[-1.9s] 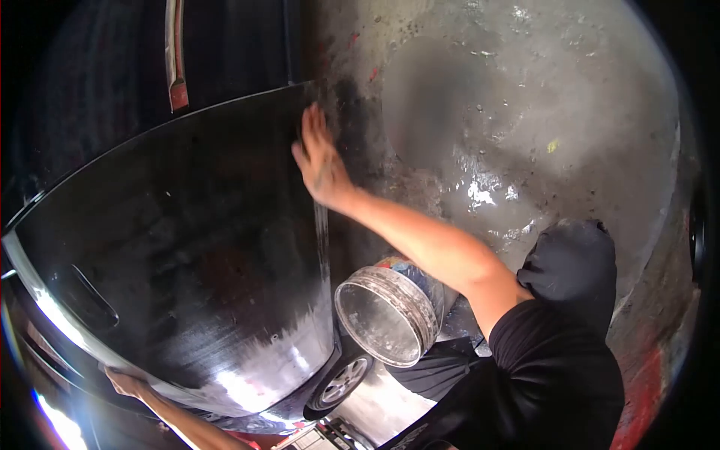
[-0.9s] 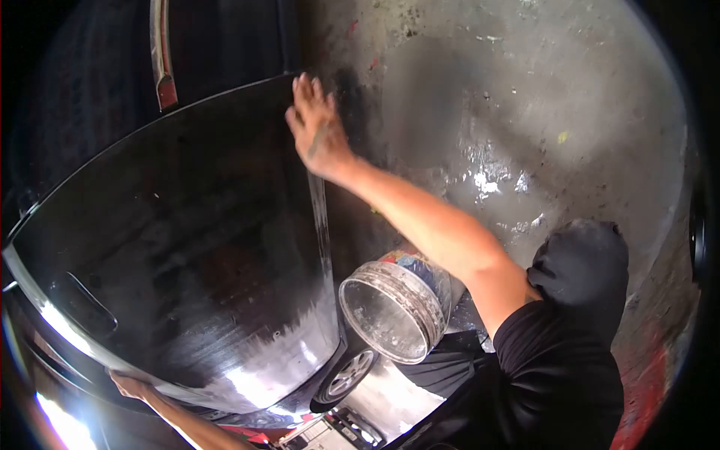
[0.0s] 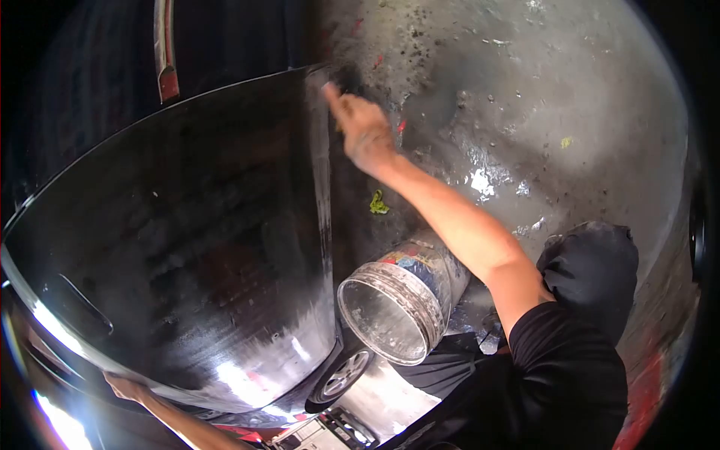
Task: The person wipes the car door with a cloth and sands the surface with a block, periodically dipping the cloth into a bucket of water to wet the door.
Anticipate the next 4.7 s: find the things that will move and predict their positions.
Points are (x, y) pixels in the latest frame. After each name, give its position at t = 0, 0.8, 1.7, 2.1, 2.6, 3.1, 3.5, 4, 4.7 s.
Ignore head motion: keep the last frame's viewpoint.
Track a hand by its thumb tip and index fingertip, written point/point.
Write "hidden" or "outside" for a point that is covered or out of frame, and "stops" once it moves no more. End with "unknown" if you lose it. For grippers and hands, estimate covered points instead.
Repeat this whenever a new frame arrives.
black sanding block: (347, 92) (366, 77) (318, 106) (327, 88) (309, 124) (304, 141) (303, 125) (315, 81) (311, 159)
right hand: (348, 119)/(331, 85) (352, 77)/(358, 56) (296, 126)/(312, 86) (305, 100)/(321, 66) (289, 145)/(300, 103) (285, 160)/(298, 121) (282, 143)/(298, 103) (297, 83)/(317, 57) (290, 171)/(307, 136)

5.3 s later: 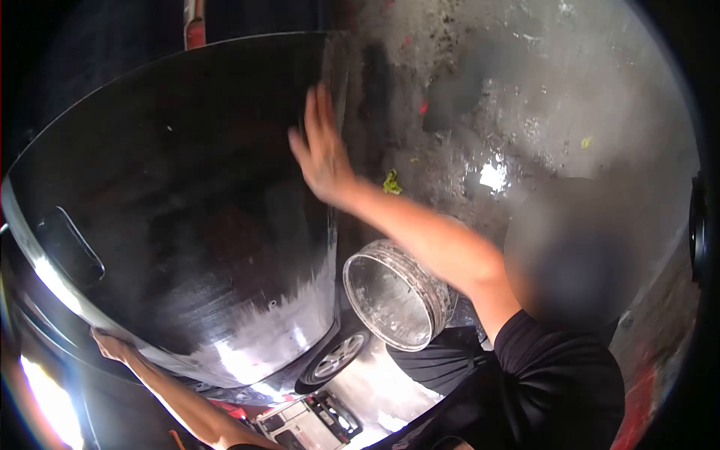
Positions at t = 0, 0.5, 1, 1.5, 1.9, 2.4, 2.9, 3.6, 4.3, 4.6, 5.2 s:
black sanding block: (314, 115) (317, 183) (312, 94) (317, 169) (318, 169) (322, 148) (322, 59) (327, 156) (317, 100) (319, 55) (323, 166)
right hand: (291, 135)/(315, 92) (301, 206)/(311, 164) (290, 107)/(316, 70) (299, 192)/(313, 148) (300, 192)/(314, 149) (301, 169)/(320, 125) (297, 80)/(323, 39) (305, 180)/(320, 135) (292, 141)/(314, 92) (293, 71)/(319, 29) (306, 178)/(318, 136)

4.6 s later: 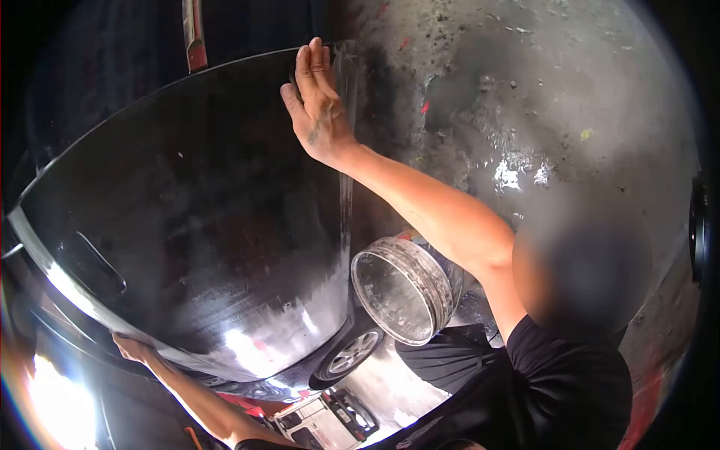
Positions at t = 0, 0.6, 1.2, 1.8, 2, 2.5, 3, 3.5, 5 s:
black sanding block: (308, 72) (323, 174) (308, 65) (326, 177) (314, 69) (317, 64) (314, 69) (309, 78) (316, 135)
right hand: (285, 89)/(306, 46) (307, 186)/(316, 146) (283, 82)/(309, 41) (310, 200)/(322, 158) (294, 86)/(315, 50) (297, 77)/(315, 41) (300, 96)/(305, 55) (286, 106)/(306, 61) (300, 161)/(310, 118)

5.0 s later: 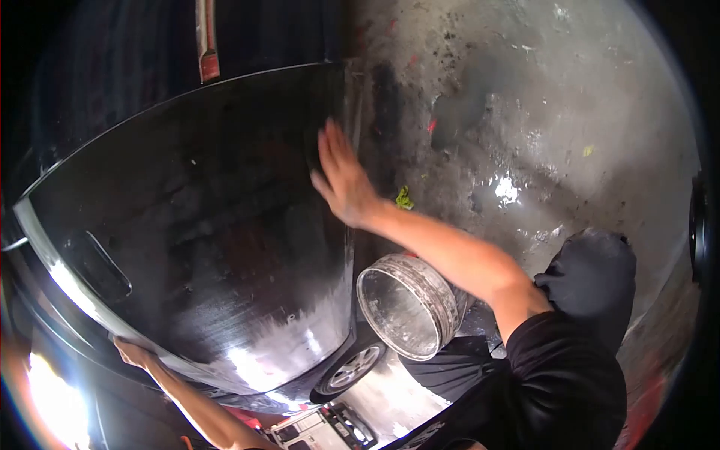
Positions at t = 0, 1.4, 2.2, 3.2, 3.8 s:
black sanding block: (328, 151) (319, 99) (320, 86) (333, 203) (312, 76)
right hand: (312, 176)/(323, 134) (301, 121)/(319, 81) (307, 110)/(325, 70) (318, 217)/(327, 178) (299, 94)/(314, 57)

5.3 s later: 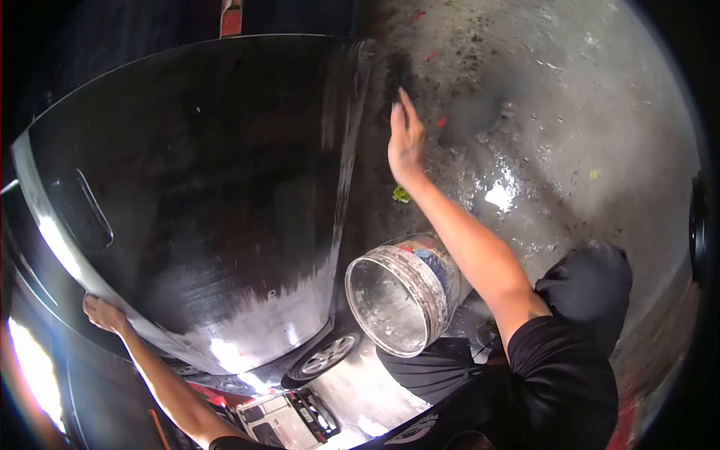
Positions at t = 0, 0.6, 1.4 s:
black sanding block: (398, 101) (327, 262) (342, 275)
left hand: (87, 295)/(86, 294) (433, 282)/(426, 271) (431, 268)/(441, 265)
right hand: (398, 105)/(401, 88) (324, 271)/(319, 262) (349, 279)/(339, 271)

